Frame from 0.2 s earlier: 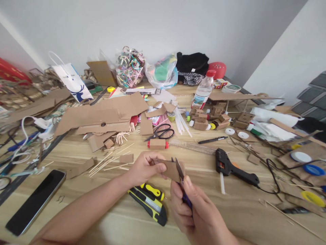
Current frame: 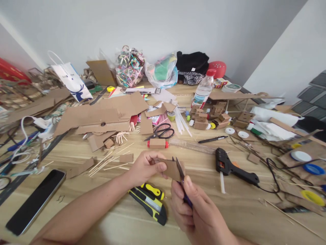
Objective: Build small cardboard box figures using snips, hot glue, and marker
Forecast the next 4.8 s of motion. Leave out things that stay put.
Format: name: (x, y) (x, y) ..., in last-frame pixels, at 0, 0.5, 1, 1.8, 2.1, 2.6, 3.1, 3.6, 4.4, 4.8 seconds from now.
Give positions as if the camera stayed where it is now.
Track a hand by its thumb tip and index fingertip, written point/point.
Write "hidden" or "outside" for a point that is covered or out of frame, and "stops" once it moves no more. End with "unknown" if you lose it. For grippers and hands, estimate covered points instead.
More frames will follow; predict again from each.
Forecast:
small layered cardboard piece: (170, 169) (170, 170) (169, 170) (168, 170) (168, 170) (163, 163) (167, 169) (168, 169) (162, 154) (168, 160)
purple-handled snips: (183, 182) (183, 183) (181, 182) (181, 182) (181, 183) (177, 188) (179, 183) (180, 184) (191, 152) (191, 163)
left hand: (170, 166)/(165, 169) (169, 167)/(166, 169) (168, 167)/(165, 168) (167, 168)/(165, 168) (167, 168)/(165, 168) (160, 159)/(159, 161) (166, 166)/(164, 166) (167, 166)/(164, 167) (161, 153)/(159, 151) (168, 156)/(160, 154)
right hand: (189, 173)/(180, 199) (188, 174)/(182, 200) (187, 174)/(180, 199) (184, 171)/(178, 196) (185, 173)/(180, 200) (181, 176)/(171, 198) (183, 174)/(178, 200) (182, 176)/(179, 201) (178, 153)/(187, 160) (191, 164)/(192, 166)

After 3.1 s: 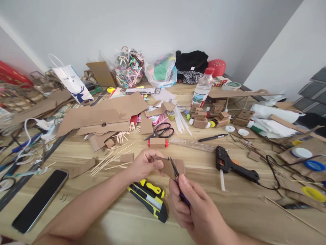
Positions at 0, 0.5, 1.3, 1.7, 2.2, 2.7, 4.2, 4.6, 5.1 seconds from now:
small layered cardboard piece: (166, 167) (167, 167) (162, 153) (167, 158) (162, 152) (169, 163) stops
creased cardboard rectangle: (179, 166) (179, 166) (179, 166) (179, 166) (176, 169) (194, 201) stops
purple-handled snips: (178, 180) (179, 181) (191, 151) (191, 161) hidden hidden (191, 164) hidden hidden
left hand: (165, 164)/(164, 165) (166, 164)/(163, 165) (160, 152)/(158, 150) (167, 154)/(160, 153) (168, 150)/(157, 157) (175, 159)/(161, 165) (179, 164)/(167, 165) (180, 168)/(169, 161) (173, 164)/(166, 157)
right hand: (181, 171)/(178, 197) (180, 173)/(178, 198) (177, 152)/(186, 158) (191, 162)/(192, 164) (182, 168)/(176, 172) (172, 160)/(184, 174) (174, 161)/(171, 164) (175, 162)/(171, 167) (177, 163)/(168, 165)

